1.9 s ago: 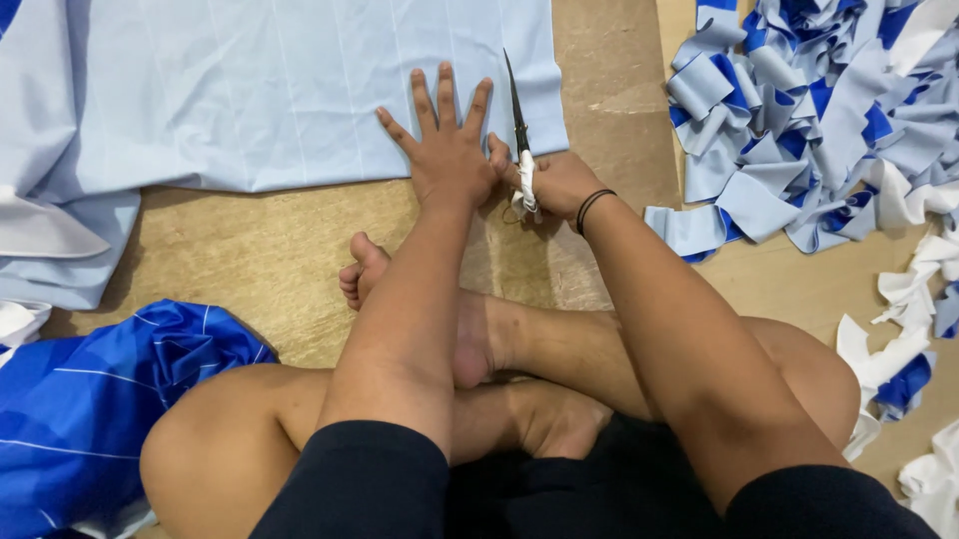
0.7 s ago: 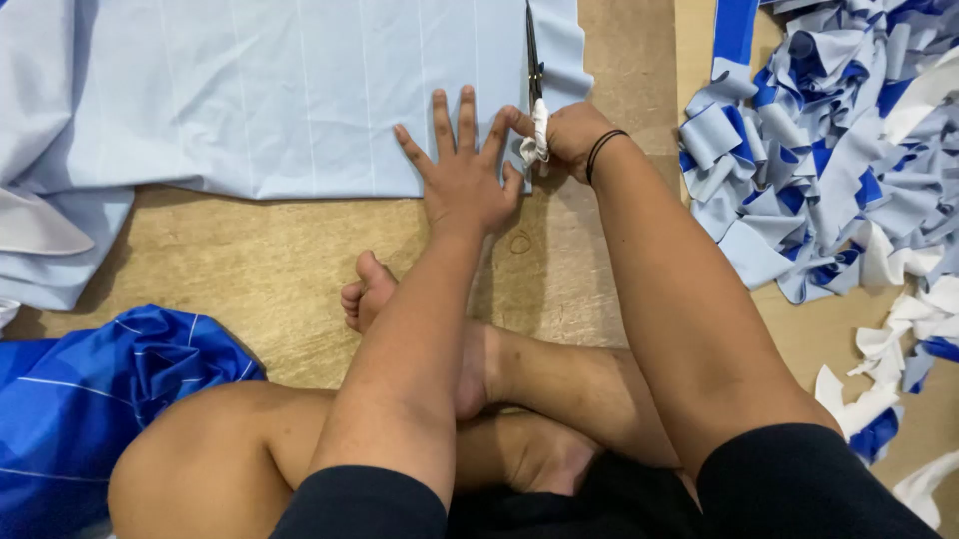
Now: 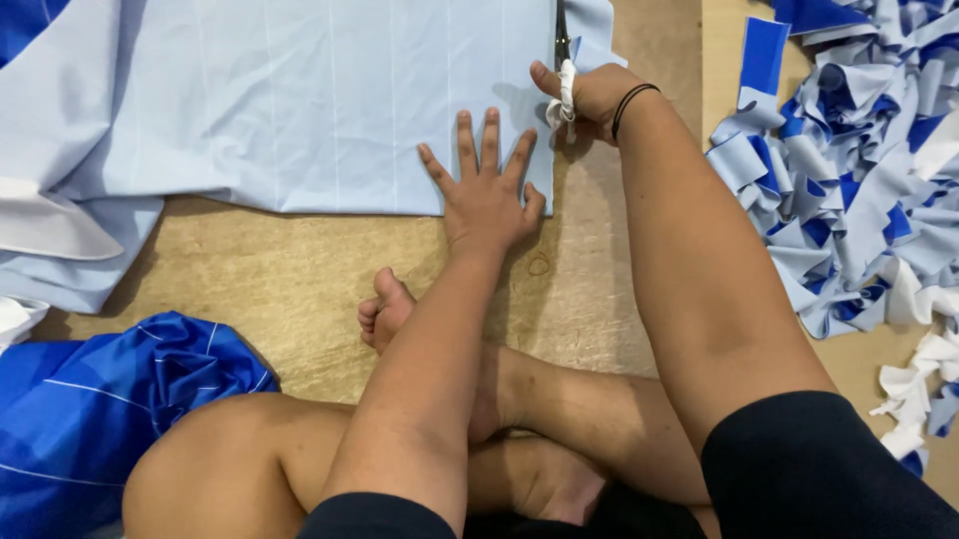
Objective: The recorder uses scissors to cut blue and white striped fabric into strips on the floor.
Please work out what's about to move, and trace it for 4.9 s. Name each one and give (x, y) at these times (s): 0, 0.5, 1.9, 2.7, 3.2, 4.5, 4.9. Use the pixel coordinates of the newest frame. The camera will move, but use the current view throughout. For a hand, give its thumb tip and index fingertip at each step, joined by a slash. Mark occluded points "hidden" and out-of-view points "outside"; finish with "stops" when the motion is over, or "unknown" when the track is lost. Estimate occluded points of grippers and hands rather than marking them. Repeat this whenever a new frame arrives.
white-handled scissors: (563, 54) (564, 28) (667, 65) (687, 208) (564, 206) (651, 208) (651, 208)
blue and white striped fabric panel: (315, 93) (315, 93) (315, 93) (315, 93) (315, 93) (272, 112) (282, 88)
light blue fabric strip with dark blue end: (593, 33) (593, 33) (742, 55) hidden hidden hidden hidden
left hand: (527, 191)/(528, 132) (525, 195)/(527, 136) (522, 202)/(521, 146) (504, 196)/(505, 133) (493, 190)/(497, 128) (430, 201)/(465, 221) (360, 177)/(363, 184)
right hand: (531, 68)/(551, 104) (531, 45)/(553, 81) (612, 62)/(629, 103) (611, 207)/(617, 223) (532, 221)/(550, 222) (515, 206)/(524, 208) (546, 172)/(560, 159)

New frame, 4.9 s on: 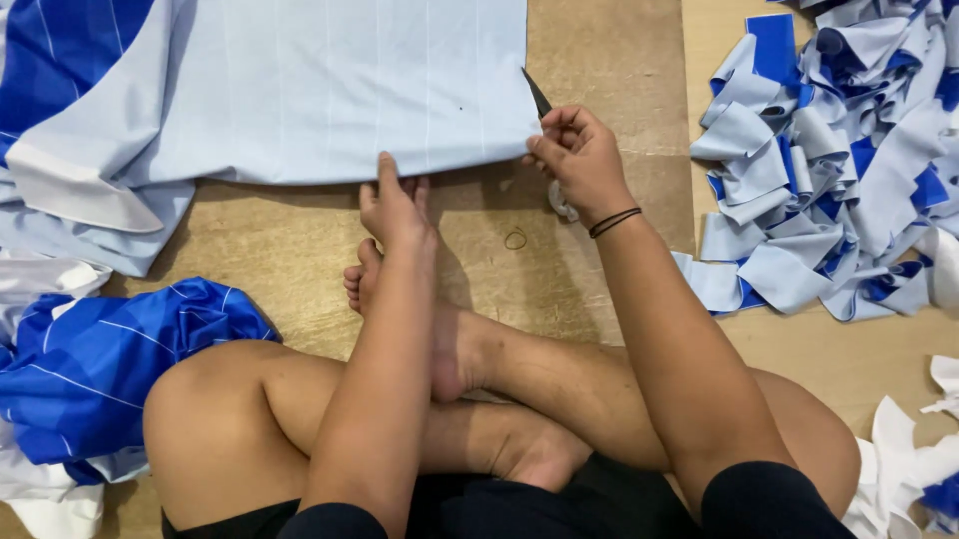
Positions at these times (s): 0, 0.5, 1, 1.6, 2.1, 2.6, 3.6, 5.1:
white-handled scissors: (545, 114) (545, 114) (545, 114) (545, 114) (545, 114) (545, 114) (569, 209) (553, 141)
blue and white striped fabric panel: (307, 82) (296, 41) (286, 26) (393, 48) (388, 58) (393, 42) (394, 27) (394, 27)
left hand: (381, 156)/(390, 165) outside outside (419, 120)/(421, 130) (417, 120)/(421, 130) (498, 131)/(494, 89) (511, 134)/(503, 88) (537, 161)/(537, 123)

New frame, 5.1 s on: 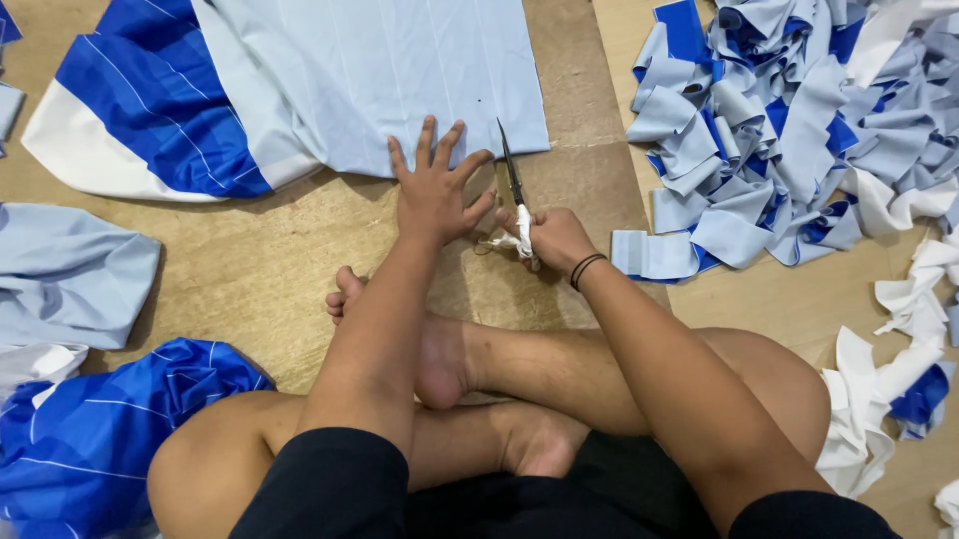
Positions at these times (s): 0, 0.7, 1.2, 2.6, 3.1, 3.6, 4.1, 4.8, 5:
white-handled scissors: (518, 198) (509, 162) (496, 108) (479, 30) outside outside outside outside (571, 8)
left hand: (491, 193)/(484, 157) (488, 193)/(483, 154) (485, 197)/(480, 146) (480, 197)/(475, 145) (483, 187)/(474, 140) (483, 196)/(477, 150) (485, 186)/(478, 140) (490, 202)/(485, 154) (490, 202)/(483, 156)
right hand: (498, 211)/(522, 248) (486, 183)/(513, 213) (474, 122)/(495, 161) (457, 46)/(487, 85) (451, 15)/(484, 54) outside/(480, 33) outside outside/(497, 11) (542, 16)/(567, 54)

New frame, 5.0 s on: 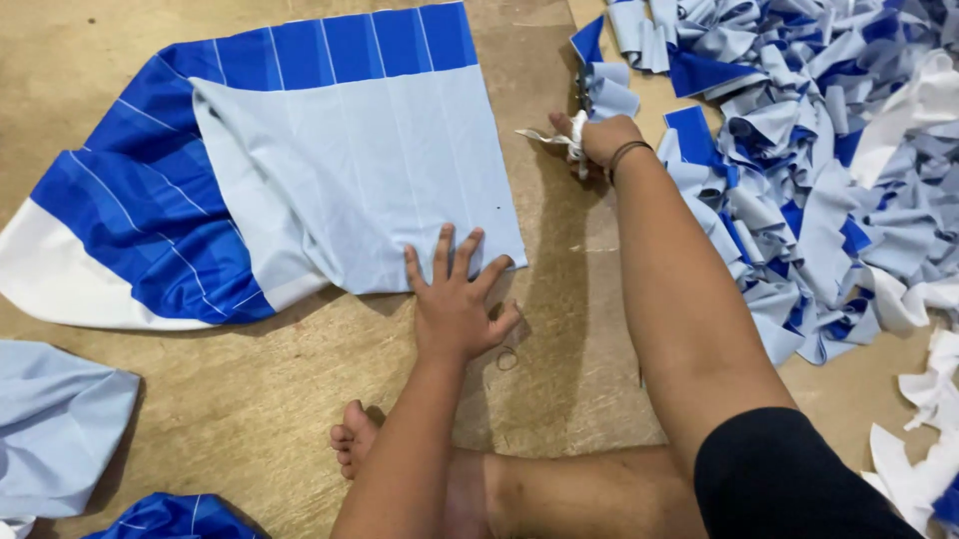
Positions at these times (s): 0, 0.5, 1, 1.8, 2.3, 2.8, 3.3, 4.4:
white-handled scissors: (580, 114) (663, 168) (573, 293) (498, 352) (491, 348) (482, 316) (477, 294) (454, 227)
light blue fabric strip with dark blue end: (604, 78) (706, 145) (668, 128) stops
left hand: (514, 307)/(504, 260) (501, 316)/(495, 276) (498, 320)/(487, 266) (449, 280)/(447, 265) (454, 275)/(446, 262) (454, 276)/(445, 262) stops
right hand: (549, 119)/(573, 151) (638, 166)/(642, 197) (563, 320)/(564, 337) (478, 379)/(505, 408) (467, 376)/(493, 404) (455, 345)/(486, 375) (454, 317)/(488, 349) (428, 240)/(459, 271)

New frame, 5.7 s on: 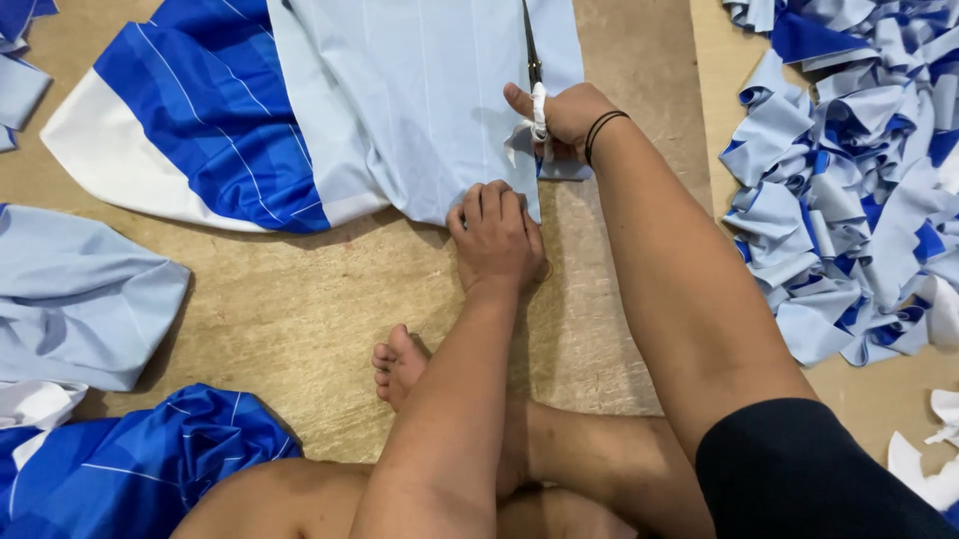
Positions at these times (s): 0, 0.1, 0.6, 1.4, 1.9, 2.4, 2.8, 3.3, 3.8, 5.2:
white-handled scissors: (536, 78) (538, 73) (543, 27) outside (746, 92) (871, 301) (817, 449) (786, 472) outside outside
blue and white striped fabric panel: (345, 102) (345, 102) (345, 102) (345, 102) (345, 102) (345, 102) (345, 102) (345, 102) (345, 102) (475, 284)
light blue fabric strip with dark blue end: (560, 67) (560, 67) (560, 67) (560, 67) (760, 76) (814, 186) stops
left hand: (527, 215)/(517, 200) (528, 216)/(516, 199) (531, 223)/(520, 206) (526, 223)/(517, 207) (531, 230)/(520, 212) (528, 238)/(521, 223) (533, 273)/(522, 216) (574, 343)/(555, 307) (563, 378)/(553, 359) (526, 296)/(565, 293)
right hand: (503, 89)/(535, 128) (502, 91)/(531, 124) (506, 40)/(536, 86) outside/(526, 34) (648, 82)/(679, 120) (692, 240)/(707, 261) (664, 315)/(672, 315) (670, 317)/(664, 310) (529, 279)/(535, 290) (882, 494)/(892, 451)

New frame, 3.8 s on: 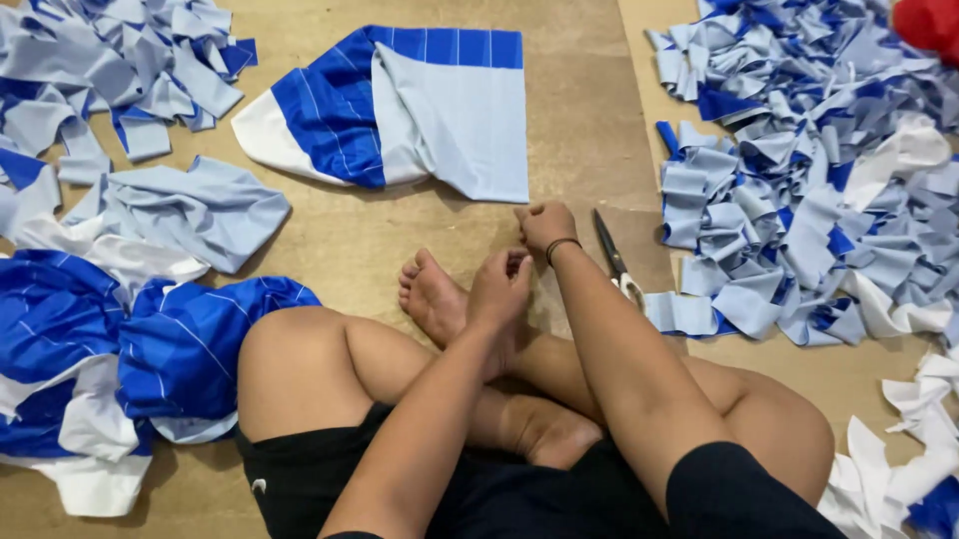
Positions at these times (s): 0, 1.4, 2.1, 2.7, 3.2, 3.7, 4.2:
blue and white striped fabric panel: (405, 112) (467, 177) (520, 183) (468, 62) (448, 136) (450, 131) (464, 58)
left hand: (529, 258)/(525, 254) (500, 191)/(530, 203) (392, 80)/(409, 67) (375, 44)/(375, 33) (404, 192)/(394, 185) (339, 135)/(349, 116) outside
right hand: (513, 213)/(520, 228) (653, 185)/(659, 167) (805, 145)/(815, 124) (673, 90)/(681, 86) (555, 214)/(566, 206) (605, 167)/(596, 163) (699, 9)/outside

